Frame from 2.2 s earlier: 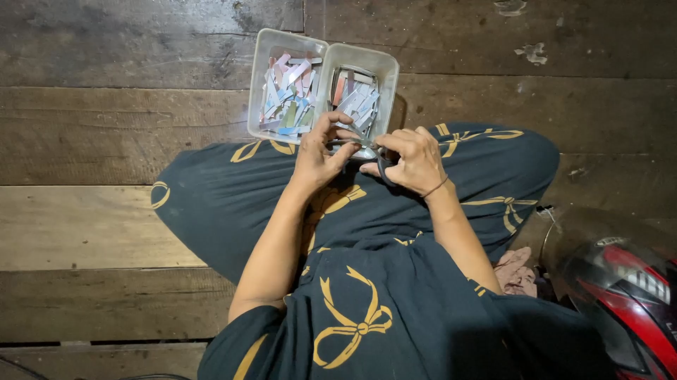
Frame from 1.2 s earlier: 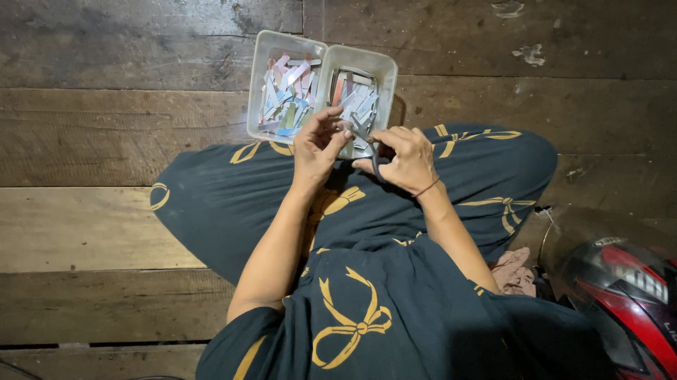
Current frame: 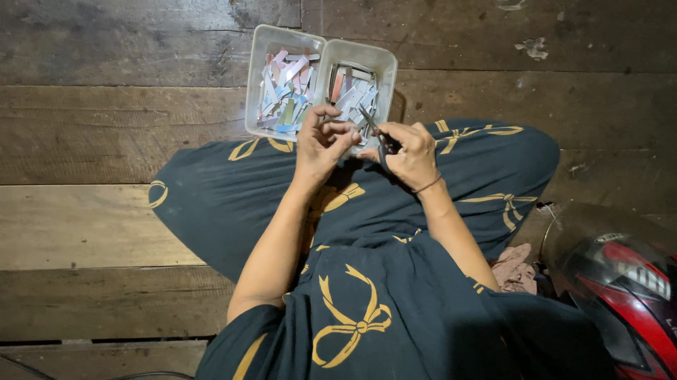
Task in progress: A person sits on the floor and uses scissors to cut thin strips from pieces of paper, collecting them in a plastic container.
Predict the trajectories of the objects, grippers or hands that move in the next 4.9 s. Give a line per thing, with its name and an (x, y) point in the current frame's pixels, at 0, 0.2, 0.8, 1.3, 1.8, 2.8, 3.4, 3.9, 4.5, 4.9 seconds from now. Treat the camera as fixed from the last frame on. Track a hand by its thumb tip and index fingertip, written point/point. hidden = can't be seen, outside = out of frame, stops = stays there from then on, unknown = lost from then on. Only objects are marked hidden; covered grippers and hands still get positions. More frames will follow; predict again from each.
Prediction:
black-handled scissors: (378, 136) (377, 146) (376, 150) (374, 150) (390, 147) (397, 132) (386, 140) (375, 149) stops
left hand: (358, 133)/(339, 112) (357, 134)/(340, 112) (358, 140)/(347, 120) (356, 139)/(343, 121) (332, 77)/(324, 76) (357, 122)/(356, 125) (353, 140)/(350, 125) (352, 135)/(340, 112) (357, 143)/(345, 121) (357, 143)/(344, 122)
right hand: (359, 154)/(374, 134) (359, 162)/(377, 139) (361, 168)/(376, 143) (359, 164)/(377, 143) (365, 151)/(388, 128) (375, 137)/(390, 119) (364, 151)/(373, 135) (358, 161)/(375, 141) stops

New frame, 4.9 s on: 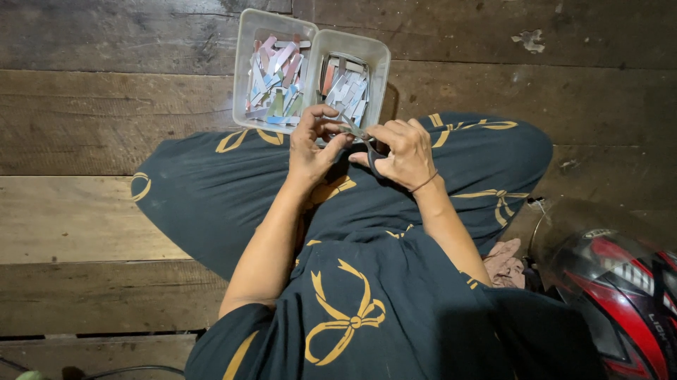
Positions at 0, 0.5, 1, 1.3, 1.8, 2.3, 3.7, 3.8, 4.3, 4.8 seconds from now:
black-handled scissors: (365, 144) (376, 133) (371, 140) (363, 141) (362, 140) (377, 133) (367, 147) (367, 146) (370, 141) (374, 145)
small pale paper strip: (348, 133) (345, 126) (346, 125) (345, 129) (345, 130) (346, 127) (344, 137) (344, 137) (337, 120) (329, 117)
left hand: (349, 136)/(336, 114) (345, 129)/(327, 109) (344, 128)/(326, 107) (344, 131)/(329, 109) (343, 131)/(331, 110) (349, 130)/(330, 110) (346, 142)/(343, 113) (348, 140)/(343, 113) (333, 120)/(320, 109) (335, 118)/(324, 103)

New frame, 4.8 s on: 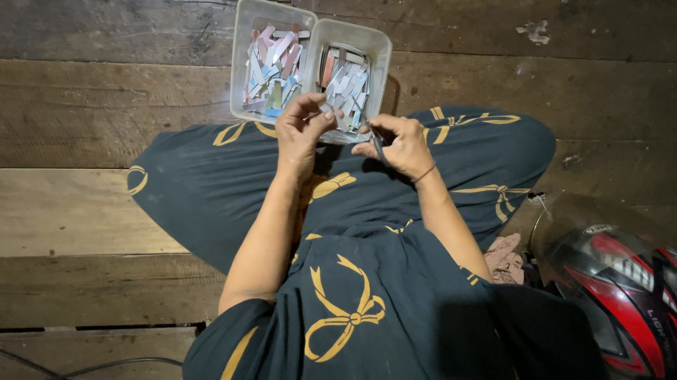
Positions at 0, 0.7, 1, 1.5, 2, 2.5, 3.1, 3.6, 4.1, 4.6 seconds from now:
black-handled scissors: (374, 138) (367, 133) (367, 134) (368, 135) (377, 130) (367, 138) (366, 138) (378, 129) stops
small pale paper strip: (329, 110) (349, 122) (349, 122) (351, 123) (347, 119) (341, 128) (341, 129) (333, 122) hidden hidden
left hand: (335, 111)/(324, 96) (351, 125)/(338, 103) (351, 126)/(340, 104) (349, 127)/(340, 106) (347, 124)/(337, 107) (344, 132)/(343, 102) (340, 135)/(340, 100) (329, 124)/(325, 94) (334, 96)/(336, 97) (340, 105)/(343, 96)
right hand: (350, 150)/(361, 133) (348, 150)/(368, 128) (349, 152)/(368, 128) (348, 150)/(368, 131) (353, 147)/(371, 126) (351, 157)/(369, 132) (351, 157)/(368, 135) (358, 146)/(374, 123) (360, 136)/(375, 116) (360, 137)/(373, 118)

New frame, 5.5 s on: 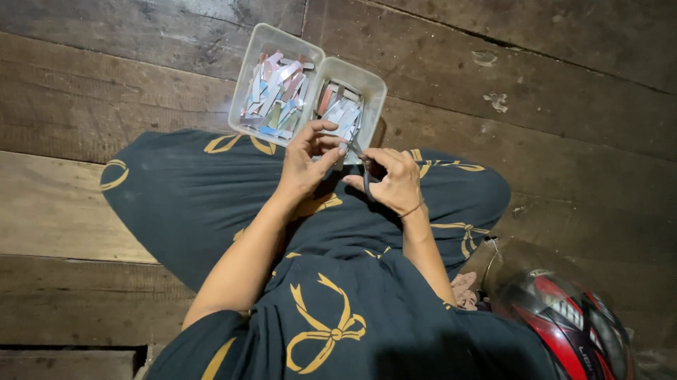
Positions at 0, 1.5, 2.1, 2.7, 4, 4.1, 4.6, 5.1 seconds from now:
left hand: (342, 151)/(336, 125) (345, 157)/(337, 132) (344, 155)/(337, 133) (346, 156)/(335, 132) (345, 162)/(345, 139) (344, 161)/(345, 139) (336, 141)/(324, 129) (333, 141)/(323, 130)

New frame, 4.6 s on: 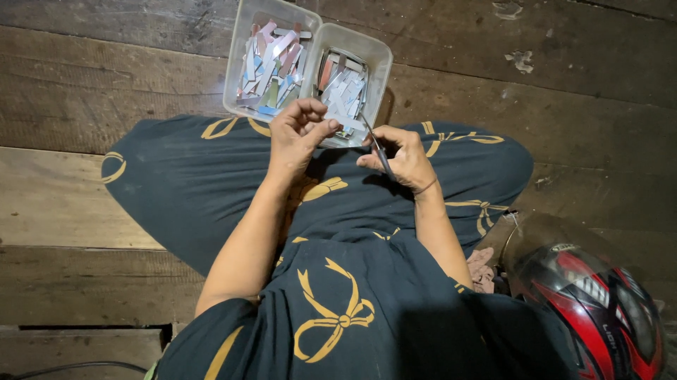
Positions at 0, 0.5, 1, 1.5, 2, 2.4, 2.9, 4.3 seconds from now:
black-handled scissors: (378, 148) (377, 145) (364, 146) (366, 146) (371, 141) (367, 147) (365, 147) (392, 145)
small pale paper strip: (347, 122) (334, 120) (347, 129) (348, 131) (350, 129) (343, 131) (343, 133) hidden
left hand: (336, 120)/(324, 106) (334, 119)/(322, 108) (346, 132)/(337, 113) (346, 134)/(338, 117) (347, 133)/(337, 113) (344, 133)/(338, 107) (343, 137)/(342, 111) (318, 154)/(320, 151)
right hand: (354, 161)/(361, 145) (353, 156)/(361, 141) (343, 160)/(365, 138) (345, 160)/(365, 137) (347, 155)/(364, 138) (347, 166)/(367, 143) (348, 169)/(366, 143) (379, 156)/(392, 139)

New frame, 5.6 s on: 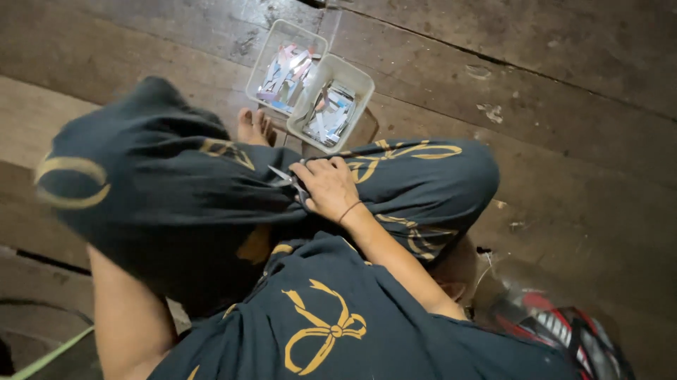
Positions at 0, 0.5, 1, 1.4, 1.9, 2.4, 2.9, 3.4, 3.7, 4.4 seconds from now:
black-handled scissors: (293, 183) (274, 179) (280, 182) (304, 183) (325, 167) (352, 129) (351, 134) (352, 121) (348, 124) (333, 114)
left hand: (177, 115)/(201, 106) (235, 101)/(243, 102) (238, 109)/(238, 104) (216, 146)/(211, 135) (156, 98)/(141, 88) (333, 110)/(333, 112) (327, 114)/(336, 108) (318, 115)/(325, 96) (320, 112)/(324, 92) (322, 108)/(322, 94)
right hand: (297, 200)/(295, 168) (280, 196)/(269, 160) (295, 196)/(276, 166) (311, 201)/(301, 171) (322, 180)/(316, 150) (331, 138)/(341, 123) (333, 137)/(343, 123) (342, 122)/(356, 102) (327, 121)/(344, 106) (315, 122)/(329, 108)

